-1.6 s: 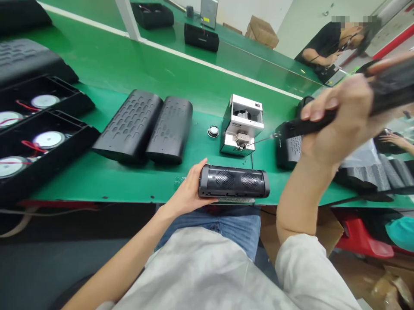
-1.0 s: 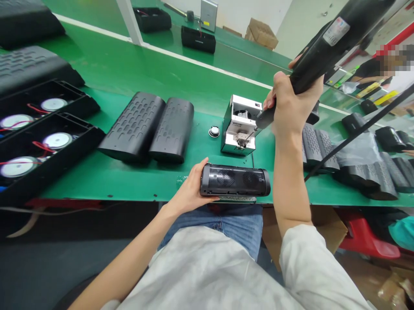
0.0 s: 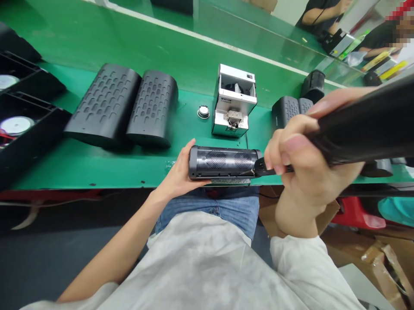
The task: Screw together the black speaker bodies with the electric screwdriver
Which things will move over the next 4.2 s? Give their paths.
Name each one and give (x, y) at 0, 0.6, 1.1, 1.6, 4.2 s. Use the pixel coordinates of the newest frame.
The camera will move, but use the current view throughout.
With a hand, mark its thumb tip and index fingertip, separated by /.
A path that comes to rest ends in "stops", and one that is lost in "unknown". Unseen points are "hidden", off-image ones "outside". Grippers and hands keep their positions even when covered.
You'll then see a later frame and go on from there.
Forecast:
black electric screwdriver: (343, 133) (305, 148) (332, 25) hidden (394, 37)
right hand: (280, 134)/(308, 119) (262, 152)/(289, 139) outside unknown

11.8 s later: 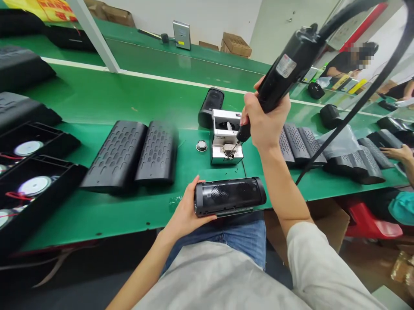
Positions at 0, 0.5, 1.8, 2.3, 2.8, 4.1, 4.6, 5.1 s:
black electric screwdriver: (275, 86) (269, 85) (199, 129) (197, 129) (323, 77) hidden hidden (231, 133)
black speaker body with glossy grille: (230, 195) (231, 196) (218, 197) (224, 196) (231, 196) hidden hidden (223, 202)
left hand: (214, 214)/(199, 176) (216, 215)/(198, 175) (211, 204)/(198, 178) unknown
right hand: (247, 89)/(253, 90) (240, 83)/(252, 85) (160, 141)/(188, 138) (172, 151)/(183, 136) (273, 57)/(278, 67) unknown

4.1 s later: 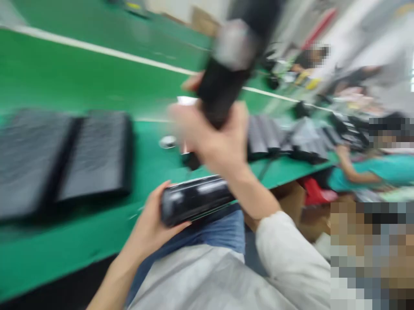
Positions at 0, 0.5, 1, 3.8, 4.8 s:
black electric screwdriver: hidden hidden (190, 129) (280, 103) (274, 85)
black speaker body with glossy grille: hidden hidden (196, 203) hidden (202, 195)

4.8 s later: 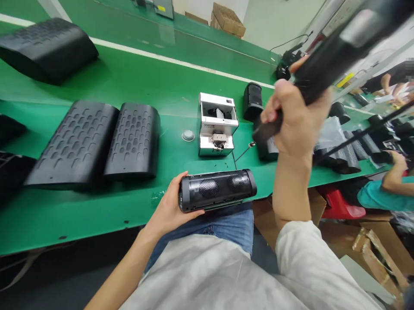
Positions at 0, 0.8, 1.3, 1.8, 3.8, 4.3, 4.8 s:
black electric screwdriver: (314, 77) (299, 135) hidden hidden hidden hidden (331, 97)
black speaker body with glossy grille: (218, 189) (222, 192) (225, 194) (220, 191) (224, 200) (218, 200) (224, 189)
left hand: (203, 208)/(190, 174) (205, 214)/(191, 177) (210, 224)/(195, 179) (208, 215)/(193, 175) (217, 222)/(202, 173) (215, 220)/(201, 173) (205, 210)/(192, 174)
right hand: (273, 76)/(290, 73) (270, 131)/(287, 124) unknown

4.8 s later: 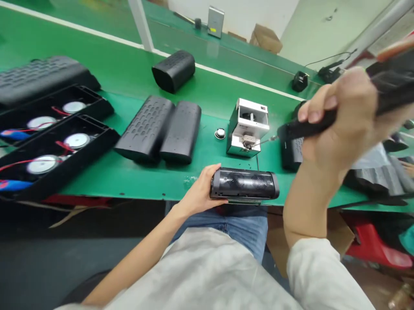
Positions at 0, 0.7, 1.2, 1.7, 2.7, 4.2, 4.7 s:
black electric screwdriver: (378, 96) (310, 81) (305, 115) (298, 171) (353, 91) (369, 186) (303, 174)
right hand: (340, 82)/(363, 77) (290, 69)/(301, 78) unknown

